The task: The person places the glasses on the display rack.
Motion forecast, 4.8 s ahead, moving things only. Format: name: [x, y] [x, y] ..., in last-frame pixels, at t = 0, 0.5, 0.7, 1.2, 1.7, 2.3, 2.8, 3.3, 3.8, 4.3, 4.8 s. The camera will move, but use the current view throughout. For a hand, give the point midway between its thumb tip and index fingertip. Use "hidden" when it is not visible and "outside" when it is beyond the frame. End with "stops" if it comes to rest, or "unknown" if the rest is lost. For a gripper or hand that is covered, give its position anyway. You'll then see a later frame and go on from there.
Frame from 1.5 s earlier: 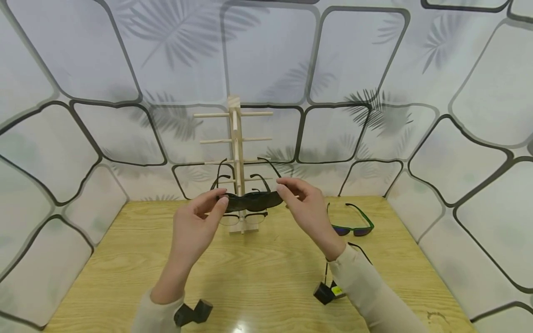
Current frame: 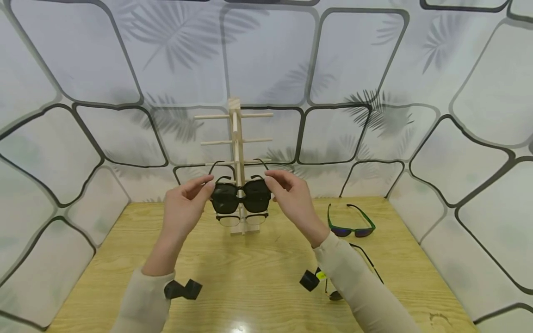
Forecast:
left hand: [214, 180] [214, 176] [214, 176] [215, 174] [215, 174] [215, 173] [208, 170] [204, 191] [224, 221] [263, 246] [297, 268]
right hand: [265, 176] [263, 173] [263, 172] [263, 171] [263, 169] [263, 170] [266, 168] [283, 176] [307, 196] [337, 218] [359, 233]

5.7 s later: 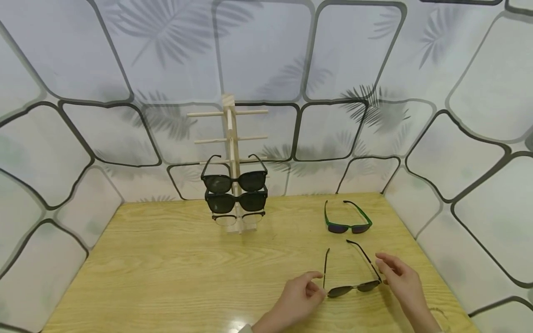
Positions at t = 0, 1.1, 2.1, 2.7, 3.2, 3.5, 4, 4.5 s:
metal-framed aviator sunglasses: [355, 288] [355, 288] [353, 286] [350, 274] [345, 259] [338, 250] [328, 238] [319, 226]
left hand: [325, 283] [332, 286] [325, 283] [321, 271] [317, 255] [309, 245] [296, 233] [284, 223]
right hand: [375, 255] [369, 265] [371, 266] [371, 254] [369, 239] [362, 231] [355, 218] [348, 206]

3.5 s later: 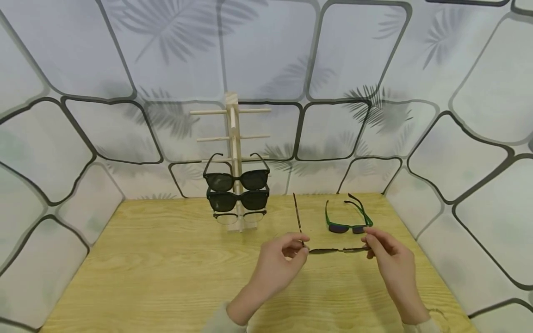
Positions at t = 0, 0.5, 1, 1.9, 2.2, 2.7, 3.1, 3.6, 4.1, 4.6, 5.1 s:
metal-framed aviator sunglasses: [340, 250] [330, 238] [321, 226] [293, 210] [282, 205] [269, 194] [258, 187] [251, 178] [248, 173] [247, 168] [247, 163]
left hand: [310, 245] [298, 232] [285, 222] [254, 205] [241, 202] [227, 191] [218, 180] [215, 173] [213, 169] [213, 168] [211, 160]
right hand: [364, 231] [357, 218] [350, 206] [324, 189] [314, 183] [301, 176] [290, 169] [284, 164] [279, 158] [278, 153] [275, 152]

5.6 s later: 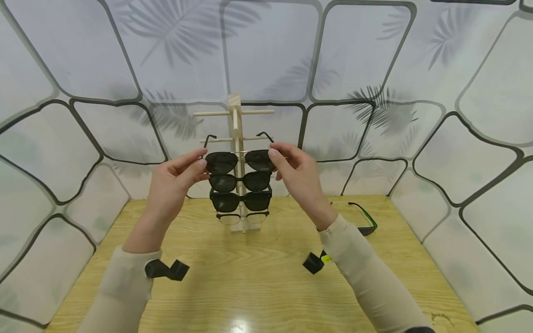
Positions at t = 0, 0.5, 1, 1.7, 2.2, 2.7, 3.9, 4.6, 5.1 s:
left hand: [207, 156] [206, 155] [206, 154] [206, 152] [206, 152] [206, 151] [217, 212] [284, 234] [310, 234]
right hand: [269, 150] [266, 149] [265, 150] [265, 149] [265, 149] [265, 149] [313, 175] [336, 196] [359, 203]

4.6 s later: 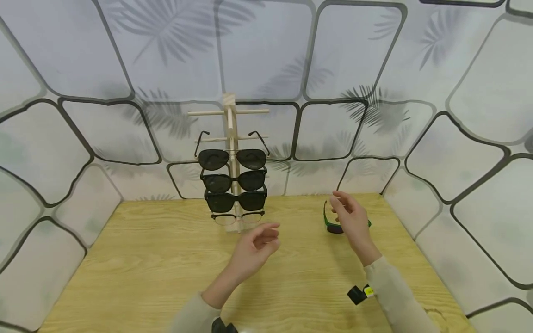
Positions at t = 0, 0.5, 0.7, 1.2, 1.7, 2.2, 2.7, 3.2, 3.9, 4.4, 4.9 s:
left hand: [280, 233] [305, 232] [313, 229] [320, 225] [330, 221] [332, 223] [334, 227] [328, 222] [324, 214] [320, 208] [318, 203]
right hand: [331, 195] [353, 201] [358, 203] [366, 207] [367, 213] [364, 218] [362, 220] [359, 219] [357, 212] [356, 209] [354, 204]

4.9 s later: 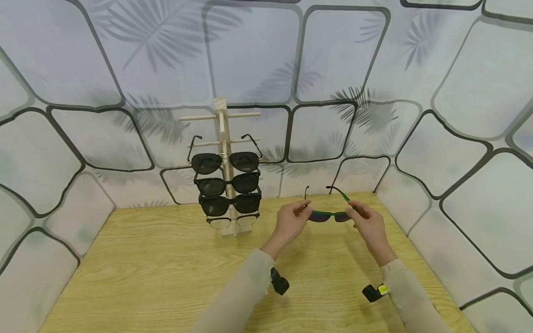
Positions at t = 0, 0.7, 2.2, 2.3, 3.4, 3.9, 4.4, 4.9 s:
green-framed sunglasses: [332, 215] [330, 204] [313, 191] [312, 190] [309, 169] [294, 154] [272, 140] [247, 133]
left hand: [312, 203] [308, 191] [287, 178] [287, 178] [279, 155] [260, 139] [236, 126] [209, 117]
right hand: [347, 203] [347, 193] [330, 177] [330, 177] [331, 154] [319, 139] [297, 125] [271, 117]

